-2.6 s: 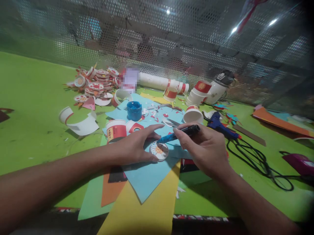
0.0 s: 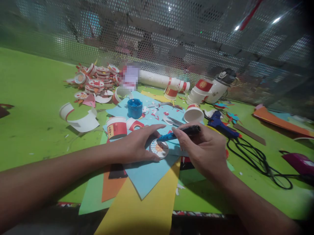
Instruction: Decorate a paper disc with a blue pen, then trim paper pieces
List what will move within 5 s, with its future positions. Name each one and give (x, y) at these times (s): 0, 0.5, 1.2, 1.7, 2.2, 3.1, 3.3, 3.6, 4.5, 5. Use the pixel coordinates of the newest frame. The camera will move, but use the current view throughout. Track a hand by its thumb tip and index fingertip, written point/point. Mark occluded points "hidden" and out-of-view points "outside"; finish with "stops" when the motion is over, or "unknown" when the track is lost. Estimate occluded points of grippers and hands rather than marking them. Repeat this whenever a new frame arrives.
blue and black pen: (179, 134) (178, 134) (183, 134) (180, 134) (181, 134) (188, 133) (183, 134) (181, 135) (187, 134) (181, 135)
right hand: (175, 130)/(178, 135) (173, 132)/(178, 136) (178, 129)/(182, 137) (176, 130)/(179, 136) (175, 130)/(179, 137) (180, 127)/(187, 137) (178, 129)/(183, 137) (175, 129)/(183, 139) (181, 127)/(190, 140) (174, 129)/(180, 139)

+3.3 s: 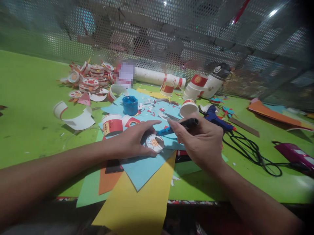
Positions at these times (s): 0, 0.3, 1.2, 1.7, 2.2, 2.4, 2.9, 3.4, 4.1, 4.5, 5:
right hand: (171, 122)/(177, 131) (169, 123)/(177, 132) (174, 120)/(182, 133) (168, 123)/(174, 132) (167, 123)/(173, 132) (167, 122)/(175, 132) (173, 114)/(184, 130) (169, 120)/(177, 130) (166, 122)/(176, 133) (164, 121)/(176, 135) (170, 118)/(180, 133)

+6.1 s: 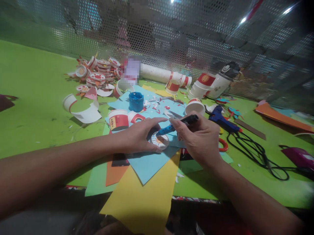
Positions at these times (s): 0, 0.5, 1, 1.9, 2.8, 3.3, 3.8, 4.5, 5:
blue and black pen: (177, 126) (175, 125) (178, 125) (179, 127) (181, 125) (182, 125) (180, 124) (203, 112) (202, 104)
left hand: (162, 151)/(168, 123) (162, 150)/(168, 121) (162, 149)/(167, 120) (163, 150)/(168, 123) (163, 150)/(166, 121) (163, 151)/(167, 120) (163, 151)/(167, 121) (160, 151)/(165, 119) (164, 147)/(165, 115)
right hand: (171, 120)/(180, 132) (168, 116)/(183, 132) (176, 116)/(184, 130) (174, 119)/(183, 133) (175, 115)/(189, 131) (175, 116)/(188, 132) (172, 115)/(186, 131) (211, 96)/(211, 117) (211, 95)/(207, 106)

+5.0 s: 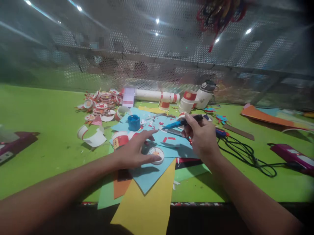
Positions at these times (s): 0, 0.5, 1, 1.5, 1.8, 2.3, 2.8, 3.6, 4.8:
blue and black pen: (182, 122) (183, 122) (177, 124) (171, 130) (170, 133) (175, 130) (176, 131) (186, 124) (192, 123)
small blue paint jar: (134, 122) (135, 124) (136, 123) (151, 131) (151, 132) (150, 133) (151, 135) (147, 130) (143, 113)
left hand: (159, 159)/(158, 133) (133, 125)/(130, 112) (140, 127)/(133, 110) (149, 139)/(152, 113) (149, 140)/(152, 114) (148, 142)/(152, 115) (147, 143)/(152, 117) (146, 138)/(146, 113) (143, 109)/(137, 98)
right hand: (186, 116)/(186, 122) (186, 115)/(187, 119) (184, 117)/(180, 121) (170, 134)/(166, 126) (169, 135)/(167, 130) (177, 128)/(175, 130) (181, 132)/(176, 132) (188, 121)/(185, 125) (194, 113)/(196, 125)

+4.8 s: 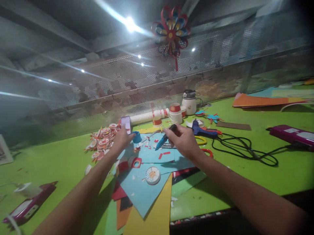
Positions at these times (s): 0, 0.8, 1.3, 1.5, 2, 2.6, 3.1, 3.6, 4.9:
blue and black pen: (166, 137) (167, 131) (165, 134) (167, 136) (162, 143) (155, 152) (157, 156) (155, 158) (154, 159)
left hand: (135, 134)/(128, 126) (151, 184)/(156, 162) (151, 186)/(154, 161) (153, 186)/(153, 161) (154, 187)/(152, 156) (152, 184)/(152, 154) stops
right hand: (164, 129)/(170, 138) (169, 125)/(171, 128) (165, 126)/(170, 130) (166, 127)/(173, 133) (162, 134)/(166, 138) (153, 144)/(158, 148) (156, 151)/(158, 154) (154, 155)/(155, 158) (152, 157)/(155, 159)

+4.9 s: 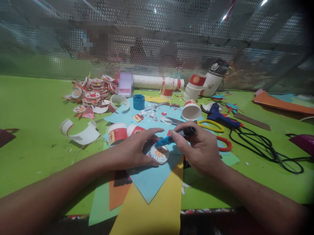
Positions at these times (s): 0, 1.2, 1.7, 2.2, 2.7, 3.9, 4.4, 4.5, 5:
blue and black pen: (174, 137) (177, 136) (176, 137) (175, 140) (183, 137) (177, 139) (184, 136) (183, 137) (180, 137)
right hand: (173, 134)/(176, 136) (174, 132)/(177, 135) (172, 133)/(176, 136) (172, 139)/(175, 141) (178, 134)/(182, 138) (172, 136)/(179, 141) (177, 132)/(185, 140) (177, 132)/(185, 140) (174, 133)/(182, 141)

